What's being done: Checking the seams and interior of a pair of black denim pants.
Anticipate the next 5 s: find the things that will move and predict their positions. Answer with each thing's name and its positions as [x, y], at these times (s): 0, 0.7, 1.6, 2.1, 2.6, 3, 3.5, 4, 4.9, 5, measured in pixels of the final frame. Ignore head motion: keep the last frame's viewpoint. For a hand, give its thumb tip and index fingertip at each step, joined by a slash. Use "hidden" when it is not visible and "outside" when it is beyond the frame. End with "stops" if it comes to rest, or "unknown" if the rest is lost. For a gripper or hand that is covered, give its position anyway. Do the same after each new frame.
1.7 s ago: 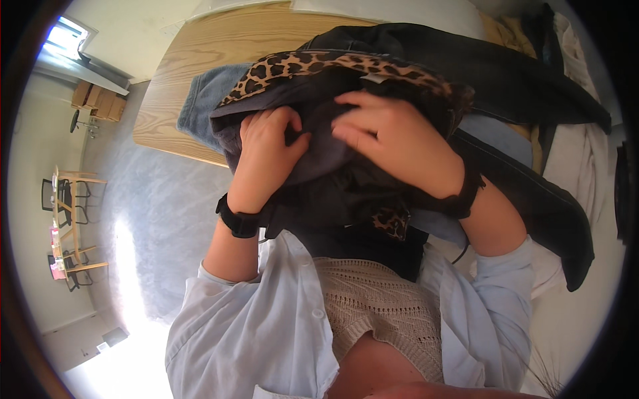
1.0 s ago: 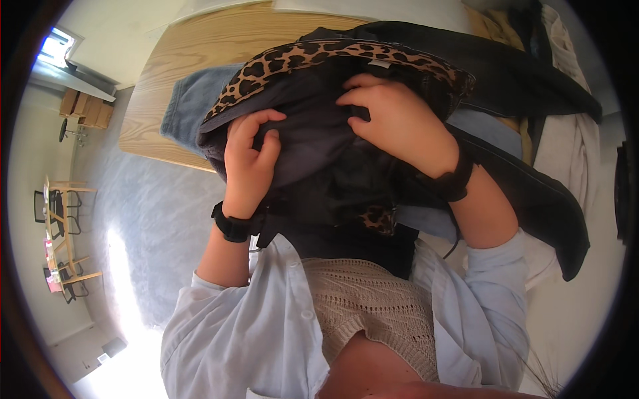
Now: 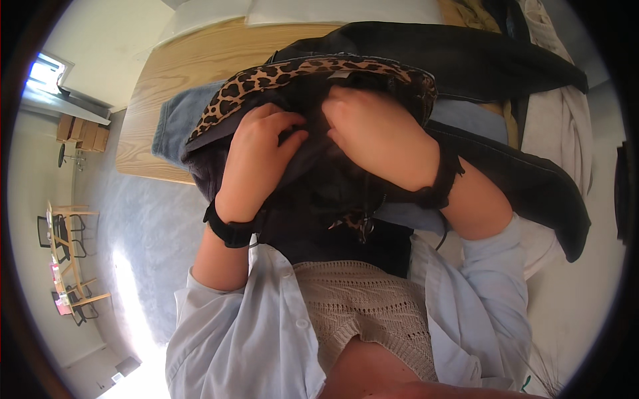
black denim pants: [424, 100] [419, 96] [413, 89] [411, 74] [406, 74] [408, 77] [386, 101] [369, 111] [346, 117] [339, 122]
left hand: [299, 134]/[298, 124] [295, 131]/[295, 125] [295, 129]/[295, 117] [329, 117]/[330, 101] [313, 114]/[313, 104] [315, 116]/[315, 107] [213, 168]/[215, 154] [215, 191]/[226, 175] [148, 166]/[151, 158] [155, 181]/[148, 174]
right hand: [339, 131]/[339, 124] [361, 127]/[362, 113] [381, 132]/[377, 121] [387, 110]/[375, 92] [379, 98]/[363, 74] [376, 100]/[370, 81] [384, 163]/[345, 124] [392, 61]/[404, 49] [280, 74]/[263, 42] [304, 85]/[285, 57]

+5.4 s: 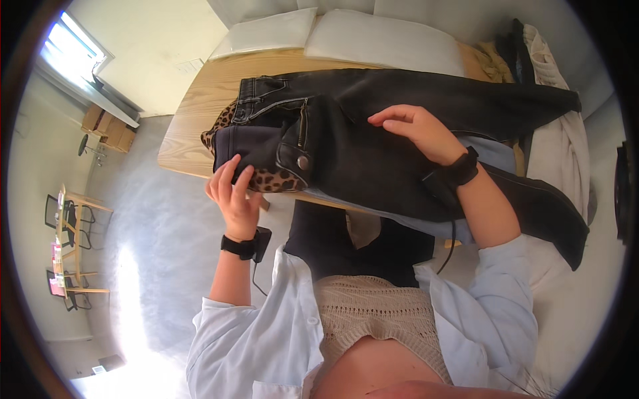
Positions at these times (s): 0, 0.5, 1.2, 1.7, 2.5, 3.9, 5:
black denim pants: [379, 140] [374, 147] [378, 147] [373, 148] [371, 144] [378, 140] [408, 153]
left hand: [253, 182]/[248, 167] [192, 204]/[194, 206] [269, 141]/[268, 116] [281, 144]/[274, 144] [263, 128]/[257, 130] [235, 124]/[229, 126] [212, 215]/[234, 193]
right hand: [385, 124]/[374, 121] [394, 119]/[385, 122] [385, 134]/[378, 138] [384, 135]/[378, 139] [378, 151]/[380, 146] [381, 150]/[384, 147] [501, 225]/[492, 231]

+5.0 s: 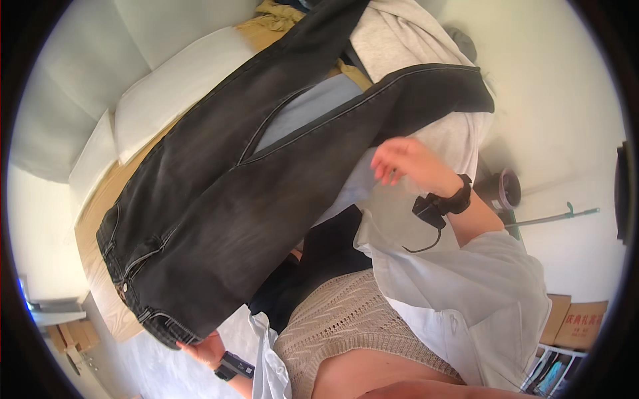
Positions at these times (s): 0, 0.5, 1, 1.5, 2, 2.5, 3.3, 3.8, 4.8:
black denim pants: [240, 180] [231, 168] [232, 128] [213, 150] [206, 156] [204, 139] [217, 120] [228, 101] [209, 114]
left hand: [177, 348]/[173, 318] [66, 297]/[74, 277] [98, 210]/[111, 213] [125, 212]/[133, 210] [138, 246]/[171, 247] [96, 190]/[108, 166] [129, 236]/[131, 216] [115, 153]/[121, 145] [100, 163]/[127, 155]
right hand: [379, 153]/[377, 163] [443, 48]/[441, 61] [376, 38]/[374, 52] [220, 91]/[209, 124] [224, 97]/[212, 117] [234, 144]/[222, 147] [230, 67]/[220, 86] [254, 56]/[248, 77] [226, 85]/[225, 103]

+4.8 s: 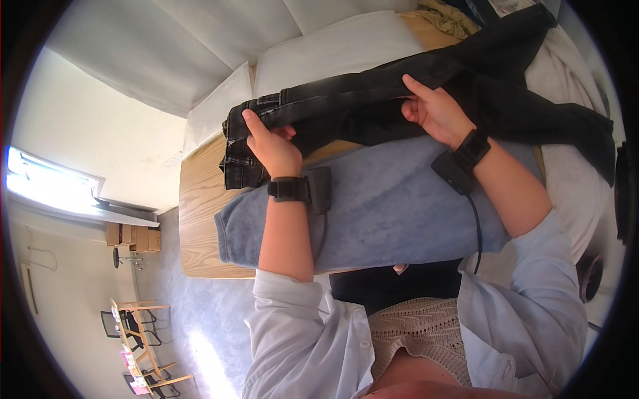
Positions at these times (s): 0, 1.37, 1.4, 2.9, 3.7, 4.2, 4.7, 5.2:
black denim pants: [384, 102] [394, 88] [394, 88] [412, 86] [412, 88] [399, 92] [394, 96] [394, 96]
left hand: [240, 113]/[275, 113] [273, 107]/[301, 108] [275, 107]/[303, 108] [293, 99]/[317, 108] [312, 103]/[322, 109] [269, 107]/[279, 105] [308, 104]/[315, 107] [303, 104]/[309, 107]
right hand: [406, 76]/[401, 95] [393, 99]/[380, 112] [393, 99]/[380, 112] [384, 99]/[376, 113] [382, 101]/[375, 116] [429, 66]/[419, 69] [425, 70]/[419, 73] [420, 71]/[415, 75]

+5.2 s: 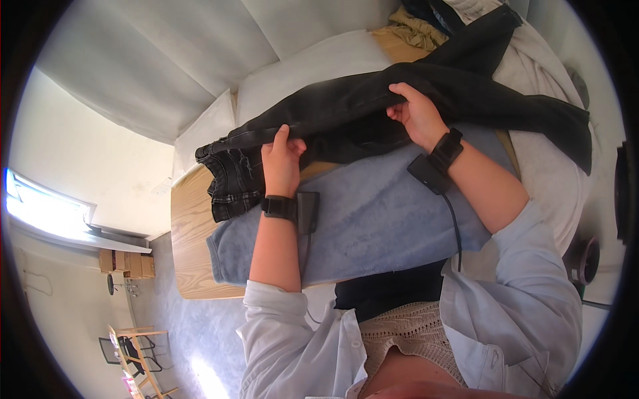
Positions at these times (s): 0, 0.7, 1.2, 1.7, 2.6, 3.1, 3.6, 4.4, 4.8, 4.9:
left hand: [284, 126]/[290, 129] [239, 135]/[245, 128] [253, 125]/[264, 122] [248, 130]/[274, 146] [266, 129]/[279, 138] [272, 125]/[288, 135] [256, 133]/[274, 141] [270, 125]/[296, 140] [280, 122]/[305, 142] [280, 123]/[306, 142]
right hand: [393, 86]/[388, 90] [374, 99]/[371, 114] [385, 87]/[381, 98] [388, 89]/[384, 97] [389, 87]/[381, 94] [381, 93]/[373, 99] [384, 91]/[378, 96] stops

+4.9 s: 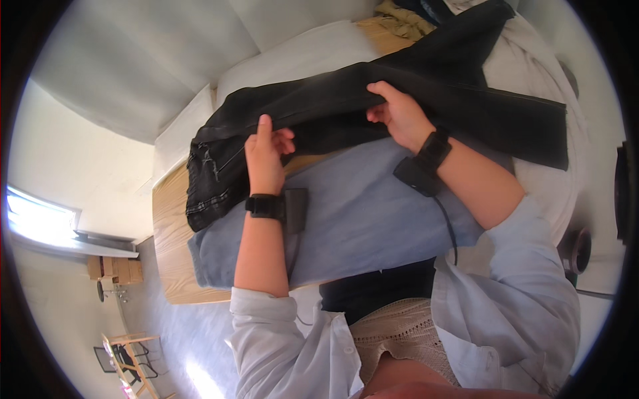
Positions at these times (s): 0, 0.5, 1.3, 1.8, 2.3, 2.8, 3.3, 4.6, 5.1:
black denim pants: [349, 105] [362, 84] [361, 96] [343, 101] [345, 104] [348, 99] [346, 96] [346, 99] [349, 103]
left hand: [260, 116]/[287, 136] [229, 125]/[253, 127] [242, 121]/[259, 128] [239, 122]/[258, 127] [240, 123]/[256, 126] [251, 102]/[282, 110] [260, 111]/[290, 115] [278, 108]/[307, 119] [268, 112]/[294, 122]
right hand: [371, 83]/[366, 90] [452, 31]/[449, 42] [502, 32]/[487, 42] [362, 100]/[368, 130] [394, 67]/[390, 84] [387, 70]/[389, 92] [381, 89]/[377, 100] [378, 89]/[374, 103] [388, 83]/[379, 101]

